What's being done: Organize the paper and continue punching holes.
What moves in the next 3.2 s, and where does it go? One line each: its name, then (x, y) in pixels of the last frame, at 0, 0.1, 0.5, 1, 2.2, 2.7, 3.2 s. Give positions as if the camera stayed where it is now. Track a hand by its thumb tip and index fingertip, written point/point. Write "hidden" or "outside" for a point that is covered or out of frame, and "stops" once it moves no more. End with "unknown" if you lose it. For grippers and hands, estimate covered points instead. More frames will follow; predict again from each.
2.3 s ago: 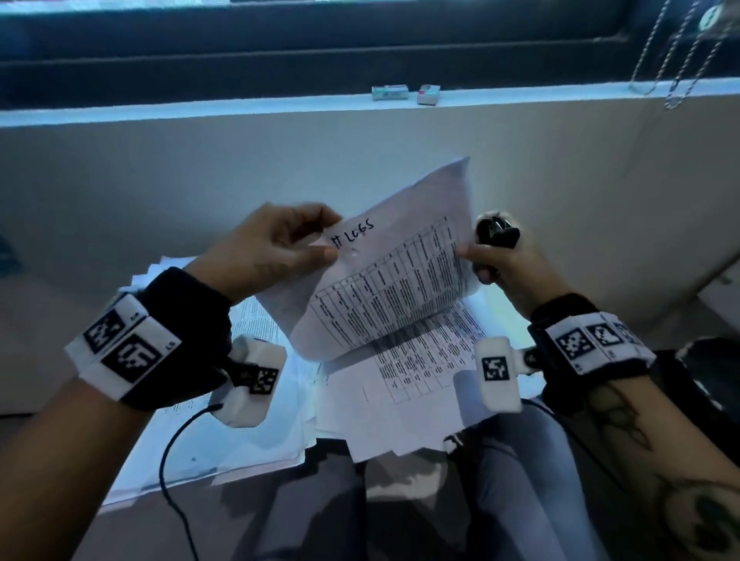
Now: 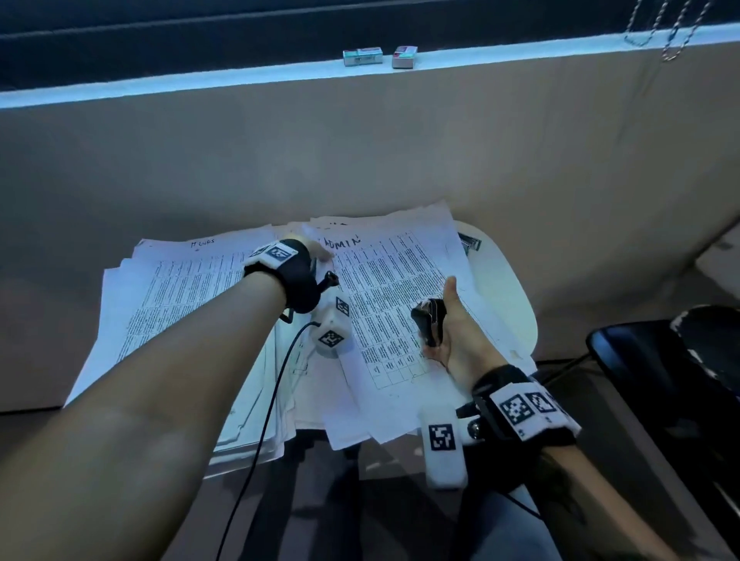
small black hole puncher: (430, 320) (431, 320) (463, 253) (552, 78) (561, 149) (645, 81) (501, 278)
paper set marked ADMIN with corner scribble: hidden (390, 304) (368, 217) (367, 115) (372, 231) (307, 106) (371, 321)
right hand: (448, 275)/(417, 308) (452, 272)/(420, 309) (417, 263)/(454, 251) (464, 112)/(527, 58) (528, 170)/(515, 132) (567, 147)/(605, 44) (453, 295)/(474, 270)

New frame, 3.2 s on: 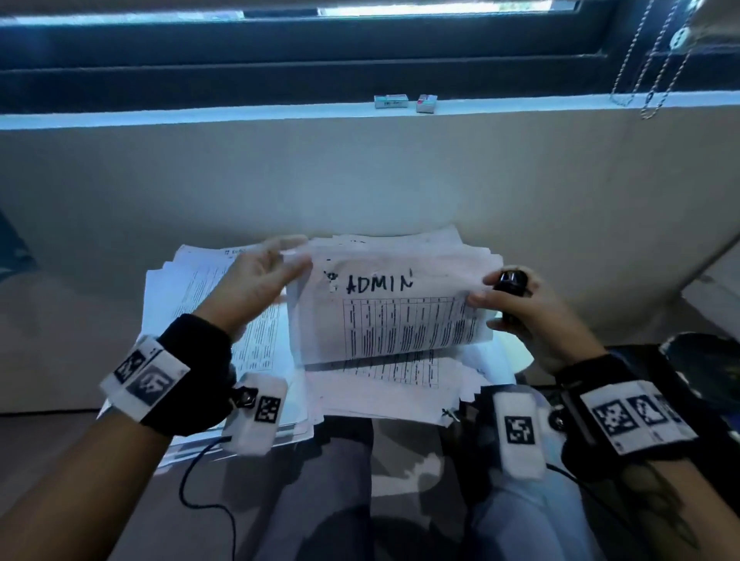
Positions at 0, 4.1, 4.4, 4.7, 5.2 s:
small black hole puncher: (511, 285) (414, 313) (415, 313) (419, 312) (422, 313)
paper set marked ADMIN with corner scribble: (399, 318) (422, 287) (427, 285) stops
left hand: (315, 253)/(317, 251) (405, 286)/(405, 289) (402, 284)/(412, 307) (401, 277)/(419, 309) (400, 288)/(408, 305)
right hand: (470, 298)/(487, 278) (382, 300)/(408, 299) (383, 299)/(413, 297) (388, 299)/(415, 300) (390, 302)/(414, 299)

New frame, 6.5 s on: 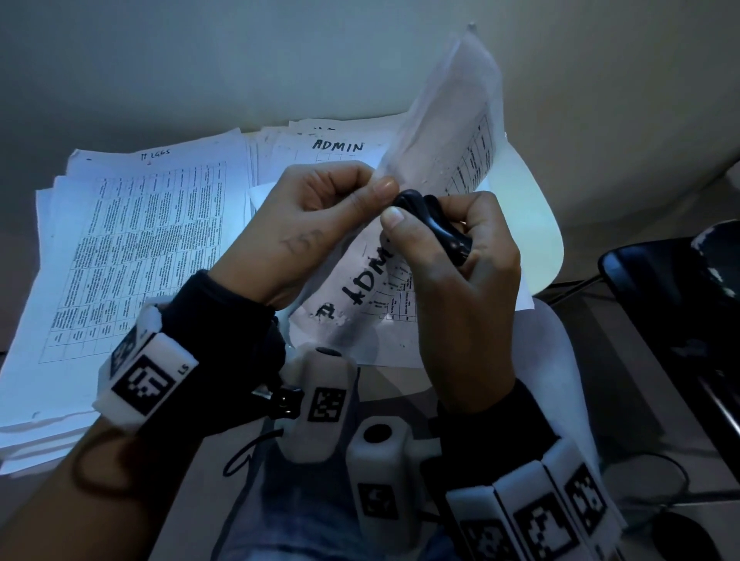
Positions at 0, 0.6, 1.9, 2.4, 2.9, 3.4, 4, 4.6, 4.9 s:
small black hole puncher: (435, 226) (440, 213) (446, 197) (450, 248) (425, 255) (425, 255) (438, 232) (445, 219) (441, 196)
paper set marked ADMIN with corner scribble: (425, 179) (423, 178) (420, 158) (412, 179) (411, 177) (406, 151) (384, 174) (364, 184) (381, 188)
left hand: (396, 189)/(402, 211) (412, 244)/(404, 221) (418, 176)/(396, 200) (400, 162)/(361, 178) (398, 180)/(383, 190) (401, 152)/(392, 177) (356, 159)/(332, 128) (324, 203)/(325, 100) (339, 194)/(324, 146)
right hand: (389, 208)/(411, 211) (405, 199)/(414, 213) (423, 192)/(434, 221) (424, 247)/(449, 222) (426, 168)/(425, 195) (393, 172)/(400, 187) (415, 251)/(391, 259) (431, 225)/(444, 194) (403, 202)/(431, 158)

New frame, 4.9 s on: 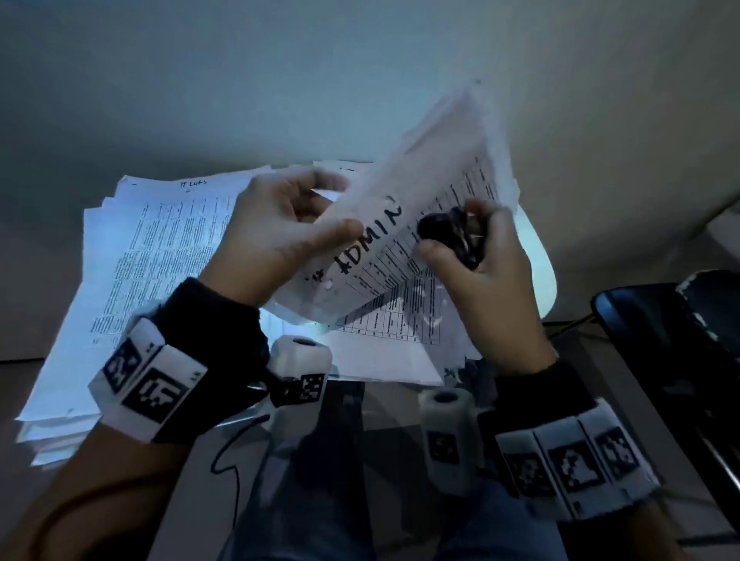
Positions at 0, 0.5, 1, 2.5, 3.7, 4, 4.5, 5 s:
small black hole puncher: (452, 235) (387, 254) (388, 251) (393, 251) (412, 252) (418, 254) (461, 273) (449, 290)
paper set marked ADMIN with corner scribble: (402, 226) (424, 207) (435, 202) (434, 199) (446, 211) (454, 214) (432, 224) (417, 155)
left hand: (368, 228)/(356, 189) (374, 208)/(373, 211) (378, 203)/(380, 206) (381, 206)/(375, 216) (394, 209)/(394, 217) (400, 207)/(396, 218) (377, 194)/(367, 176) (382, 165)/(354, 129)
right hand: (420, 237)/(444, 204) (346, 253)/(389, 235) (341, 247)/(386, 234) (349, 246)/(395, 240) (376, 240)/(411, 251) (385, 244)/(409, 256) (434, 265)/(464, 265) (432, 268)/(488, 217)

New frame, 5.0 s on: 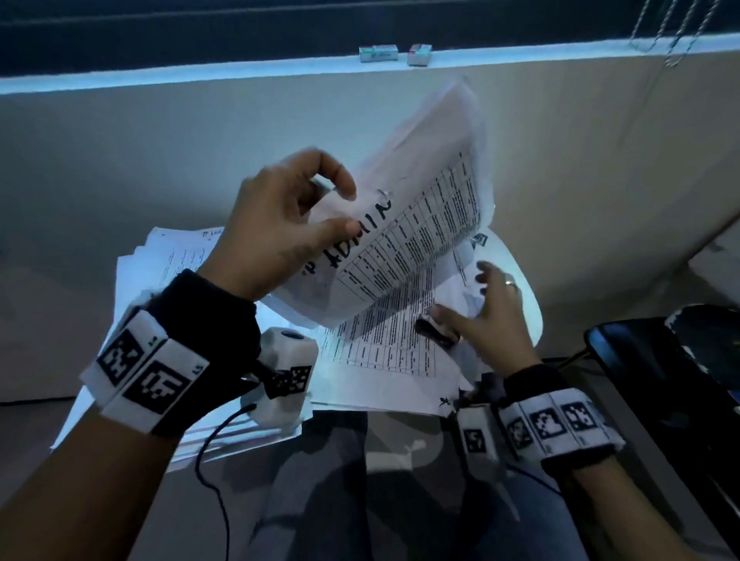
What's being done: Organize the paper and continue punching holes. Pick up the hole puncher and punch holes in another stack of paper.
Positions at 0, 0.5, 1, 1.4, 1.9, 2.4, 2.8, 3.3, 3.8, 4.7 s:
small black hole puncher: (437, 330) (437, 330) (437, 330) (437, 330) (419, 320) (431, 313) (477, 267) (547, 96) (572, 159) (612, 151)
paper set marked ADMIN with corner scribble: (399, 226) (376, 170) outside (120, 314) (176, 306) stops
paper set marked ADMIN: (387, 335) (387, 335) (387, 335) (387, 335) (387, 335) (390, 300) (401, 251) (425, 82) (382, 186) (429, 201)
left hand: (377, 227)/(355, 199) (322, 127)/(323, 41) (189, 57)/outside (139, 253)/(150, 229) (239, 240)/(207, 211) (365, 265)/(319, 247) (354, 209)/(343, 206) (368, 39)/(354, 7) (347, 199)/(340, 173) (298, 280)/(333, 229)
right hand: (426, 306)/(474, 260) (466, 147)/(439, 146) outside (405, 321)/(431, 284) (419, 318)/(434, 299) (425, 314)/(435, 307) (470, 258)/(466, 254) (501, 95)/(542, 79) (513, 171)/(539, 150) (548, 144)/(578, 136)

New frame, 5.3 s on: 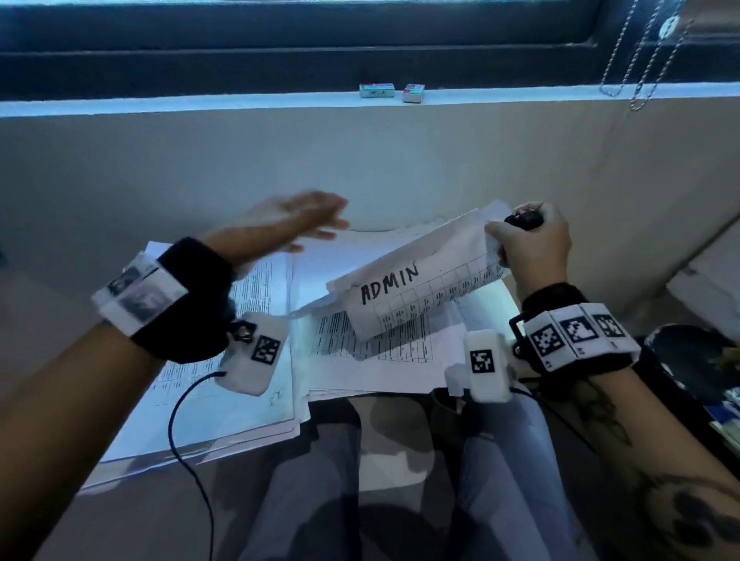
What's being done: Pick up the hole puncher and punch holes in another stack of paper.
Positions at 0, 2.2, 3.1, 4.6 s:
small black hole puncher: (524, 220) (401, 295) (417, 301) (442, 282)
paper set marked ADMIN: (416, 283) (419, 265) (427, 276) (415, 270)
left hand: (349, 208)/(357, 212) (381, 269)/(393, 289) (399, 282)/(404, 297) (391, 281)/(395, 266)
right hand: (489, 222)/(511, 213) (366, 290)/(403, 281) (388, 295)/(412, 296) (418, 275)/(449, 277)

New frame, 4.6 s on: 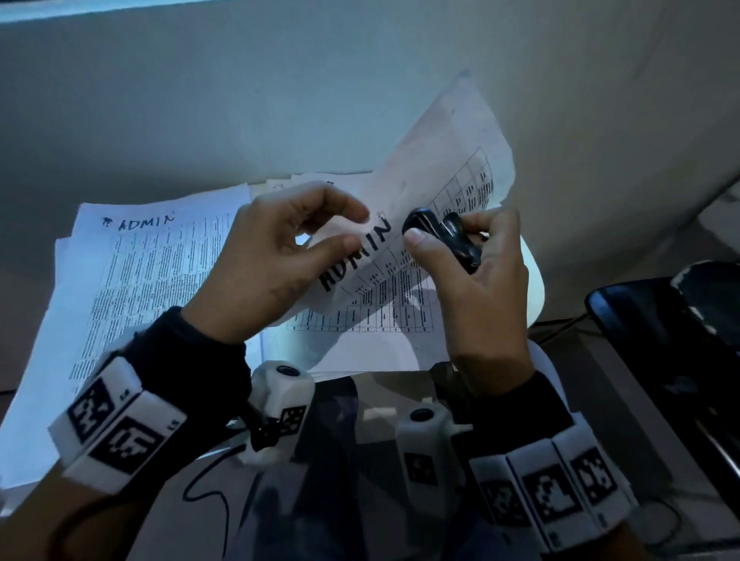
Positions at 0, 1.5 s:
small black hole puncher: (443, 237) (396, 247)
paper set marked ADMIN: (399, 226) (403, 211)
left hand: (371, 239)/(376, 217) (361, 220)/(375, 213)
right hand: (409, 229)/(453, 228) (361, 245)/(408, 234)

